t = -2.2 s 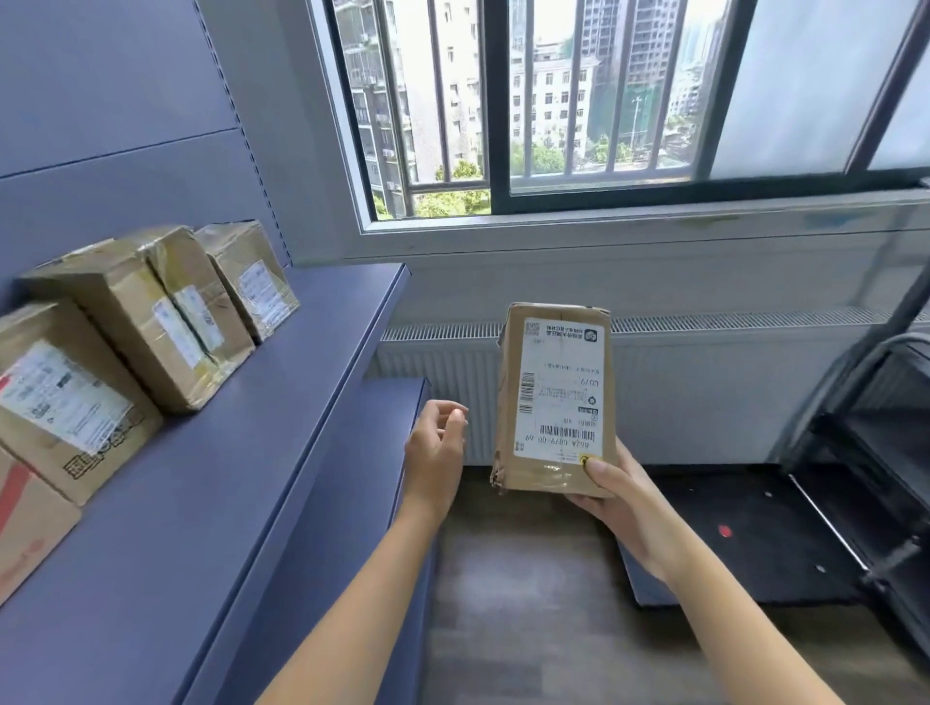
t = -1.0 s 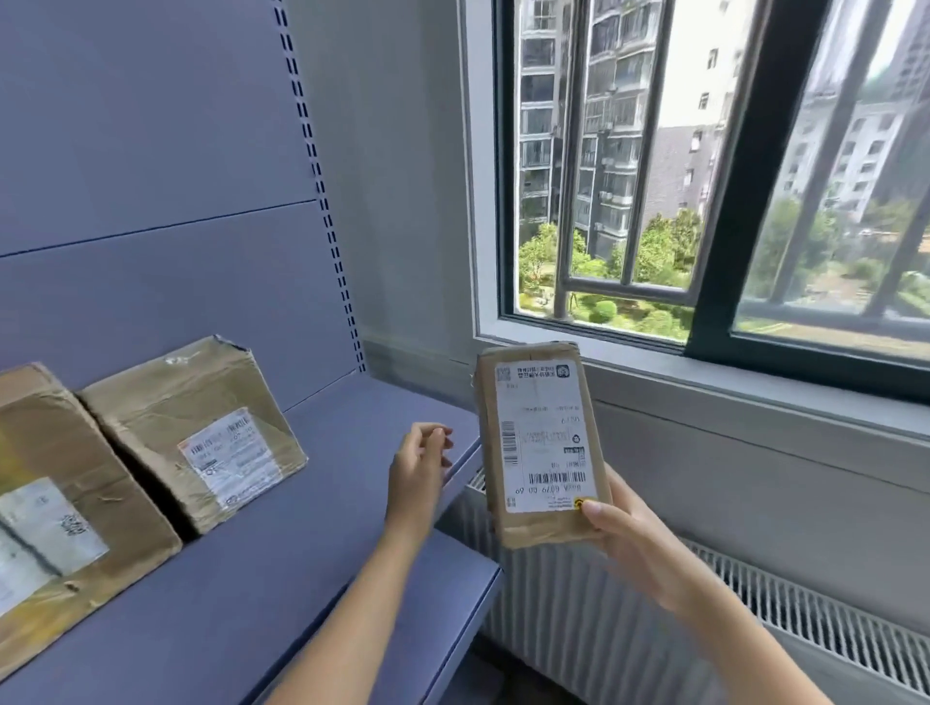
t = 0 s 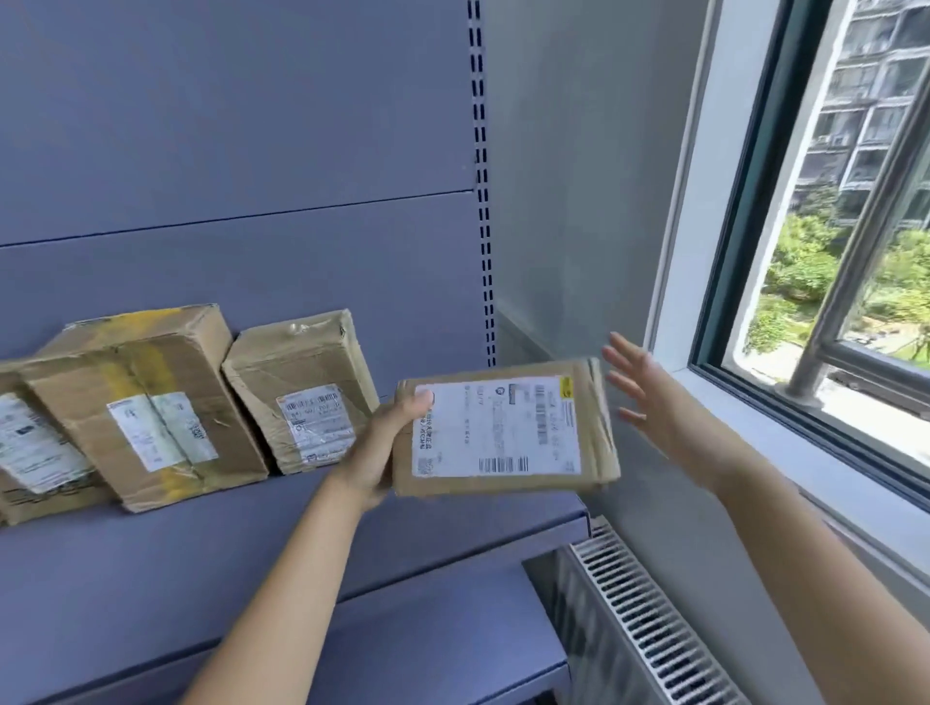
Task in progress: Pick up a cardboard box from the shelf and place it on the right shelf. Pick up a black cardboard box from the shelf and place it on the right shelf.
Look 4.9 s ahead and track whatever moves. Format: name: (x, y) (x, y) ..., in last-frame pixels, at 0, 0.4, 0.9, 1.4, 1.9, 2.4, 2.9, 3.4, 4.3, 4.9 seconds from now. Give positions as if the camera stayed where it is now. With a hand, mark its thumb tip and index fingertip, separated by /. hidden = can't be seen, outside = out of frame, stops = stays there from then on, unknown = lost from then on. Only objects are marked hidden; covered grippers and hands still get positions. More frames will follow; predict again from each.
narrow brown box with yellow-cornered white label: (506, 429) (502, 426) (451, 467) (423, 394) (412, 377) (410, 377) (410, 377) (410, 377) hidden hidden
left hand: (436, 398)/(464, 400) (472, 486)/(443, 460) (438, 491)/(428, 464) (397, 413)/(379, 419) (386, 398)/(324, 374) (383, 393)/(325, 373) (326, 470)/(287, 433) (16, 670)/outside outside outside
right hand: (641, 355)/(597, 333) (516, 460)/(515, 403) (497, 473)/(476, 440) (462, 411)/(442, 394) (448, 410)/(430, 380) (447, 411)/(433, 386) (401, 457)/(394, 439) (107, 638)/(91, 616) outside outside

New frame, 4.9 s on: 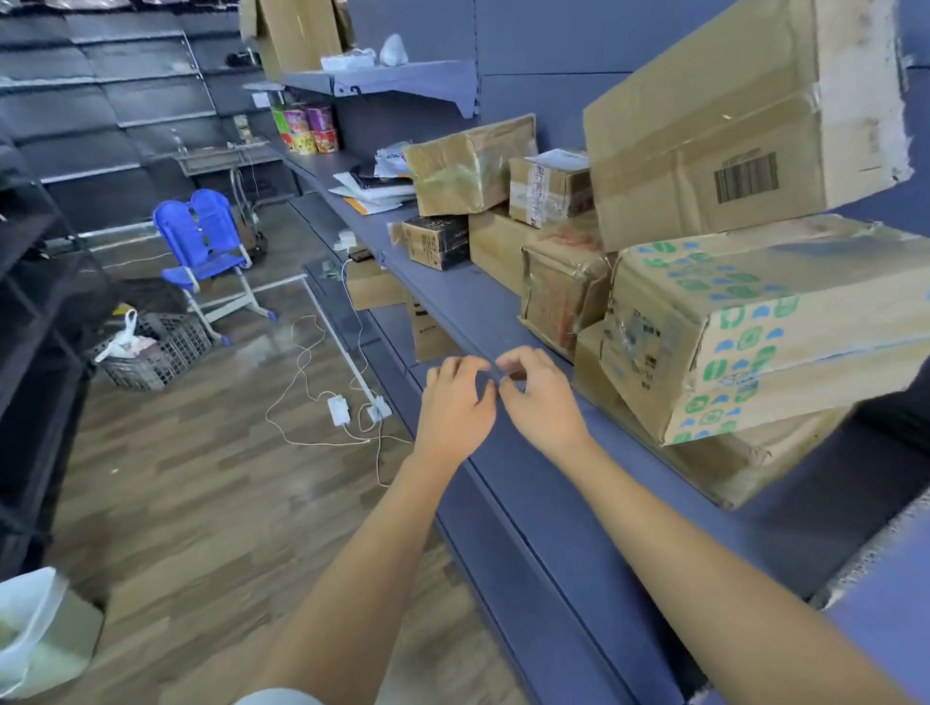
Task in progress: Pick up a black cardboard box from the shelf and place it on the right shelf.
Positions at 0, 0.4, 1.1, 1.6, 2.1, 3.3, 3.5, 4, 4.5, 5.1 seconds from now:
black box with gold lettering: (434, 240) (434, 240) (434, 240) (434, 240) (431, 238) (397, 213) (389, 207) (369, 193) (356, 163) (340, 141)
crumpled brown box with clear greenish tape: (471, 166) (471, 166) (471, 166) (471, 166) (471, 166) (471, 167) (474, 165) (482, 159) (452, 185) (447, 196)
left hand: (486, 382)/(488, 365) (410, 326)/(416, 316) (410, 263)/(410, 251) (415, 227)/(406, 210) (420, 220)/(426, 215) (380, 203)/(385, 196) unknown
right hand: (507, 379)/(495, 366) (431, 324)/(426, 311) (426, 266)/(424, 257) (449, 251)/(450, 244) (430, 242)/(446, 241) (432, 125)/(479, 196) unknown

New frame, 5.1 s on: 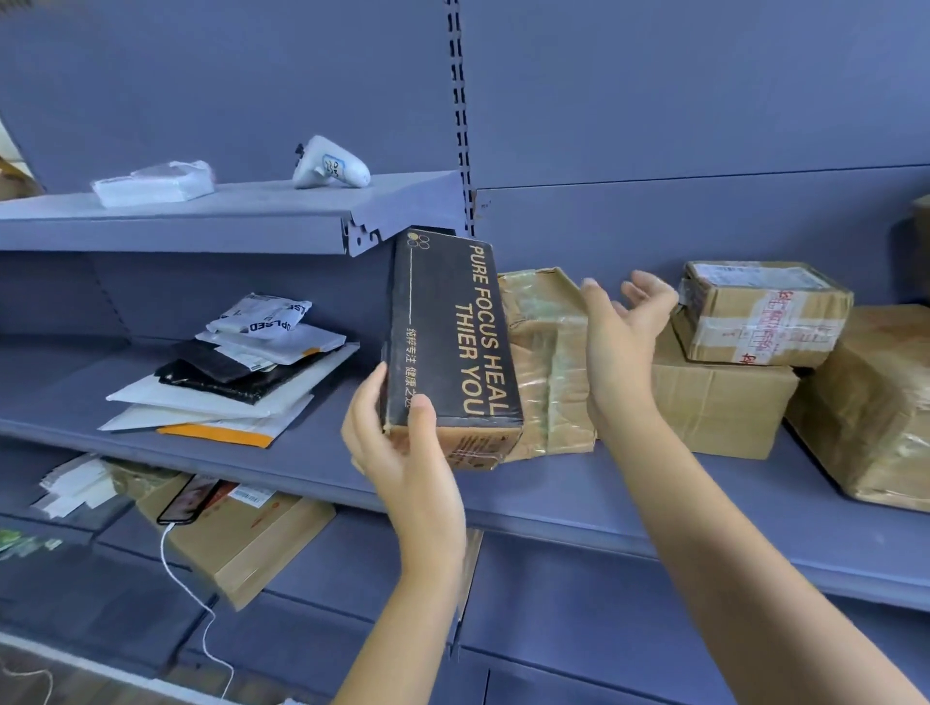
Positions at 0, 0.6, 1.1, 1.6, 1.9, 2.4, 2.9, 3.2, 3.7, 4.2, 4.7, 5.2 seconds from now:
black box with gold lettering: (452, 346) (648, 265) (775, 356) (829, 373) (878, 373) (863, 411) outside outside hidden hidden hidden hidden
left hand: (418, 397)/(389, 358) (627, 386)/(588, 322) (792, 456)/(709, 372) (776, 427)/(782, 413) (744, 416)/(860, 423) (756, 452)/(802, 463) outside outside unknown
right hand: (588, 281)/(626, 272) (690, 279)/(682, 280) (844, 364)/(878, 342) outside/(923, 399) outside (910, 463)/(908, 403) outside outside unknown

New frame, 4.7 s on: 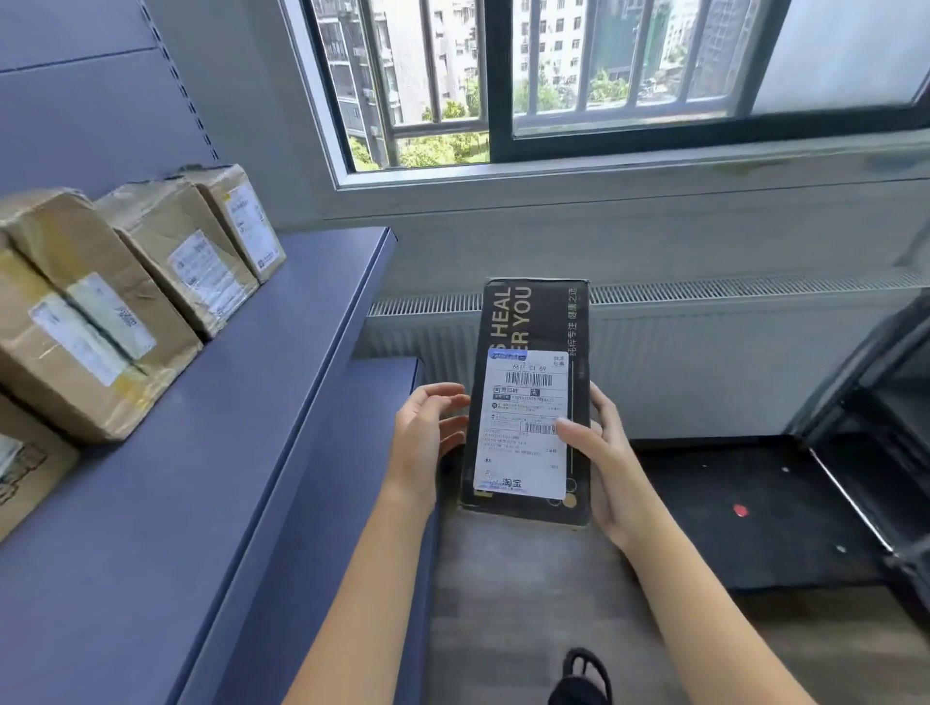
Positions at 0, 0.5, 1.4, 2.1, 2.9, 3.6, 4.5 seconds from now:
black box with gold lettering: (527, 400) (527, 250) (382, 166) (326, 166) (302, 170) (285, 172) (233, 176)
left hand: (448, 397)/(466, 394) (478, 263)/(489, 263) (352, 180)/(356, 187) (347, 180)/(308, 174) (312, 170)/(294, 173) (295, 176)/(259, 196) (240, 207)/(203, 157)
right hand: (553, 429)/(570, 380) (546, 260)/(556, 239) (397, 180)/(402, 158) (357, 190)/(319, 166) (335, 167)/(307, 178) (317, 172)/(291, 176) (272, 207)/(240, 194)

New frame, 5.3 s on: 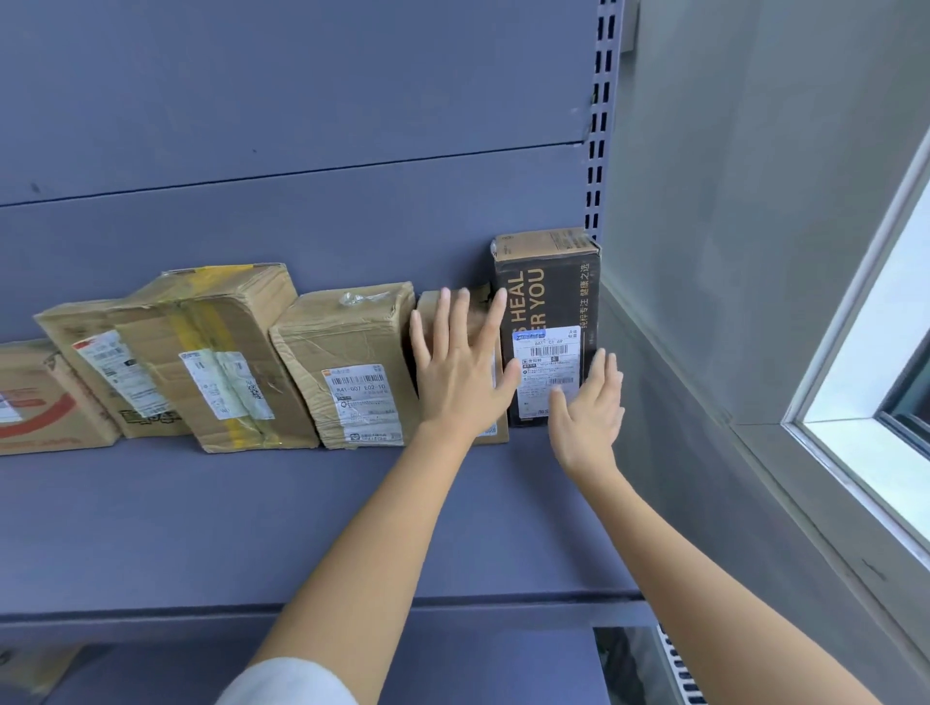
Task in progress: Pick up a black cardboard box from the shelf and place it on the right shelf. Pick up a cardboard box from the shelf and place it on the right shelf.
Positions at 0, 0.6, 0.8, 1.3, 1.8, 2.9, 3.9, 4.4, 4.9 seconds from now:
black box with gold lettering: (546, 327) (549, 302) stops
left hand: (508, 358)/(492, 292) (382, 416)/(354, 357) (275, 455)/(236, 400) outside outside outside outside outside outside
right hand: (559, 387)/(603, 351) (425, 412)/(455, 358) (290, 448)/(327, 384) outside outside outside outside outside outside

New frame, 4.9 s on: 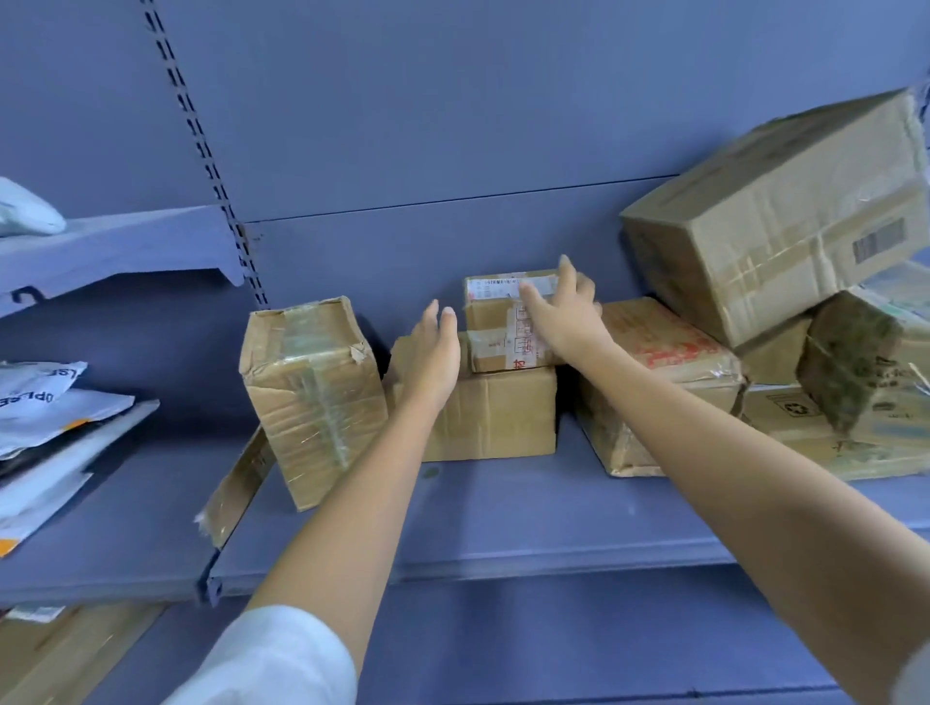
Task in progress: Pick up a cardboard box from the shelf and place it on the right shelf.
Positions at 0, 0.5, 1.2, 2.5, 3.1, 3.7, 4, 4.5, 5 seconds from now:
small brown box with red-printed white tape: (514, 321) (505, 299) (510, 398) (633, 486) (751, 489) outside outside outside outside
left hand: (445, 303)/(435, 294) (455, 315)/(455, 323) (459, 350)/(468, 345) (599, 423)/(620, 422) (698, 425)/(725, 430) outside outside outside outside
right hand: (524, 284)/(563, 259) (527, 278)/(547, 258) (529, 341)/(526, 316) (699, 403)/(750, 369) (868, 534)/(861, 484) outside unknown

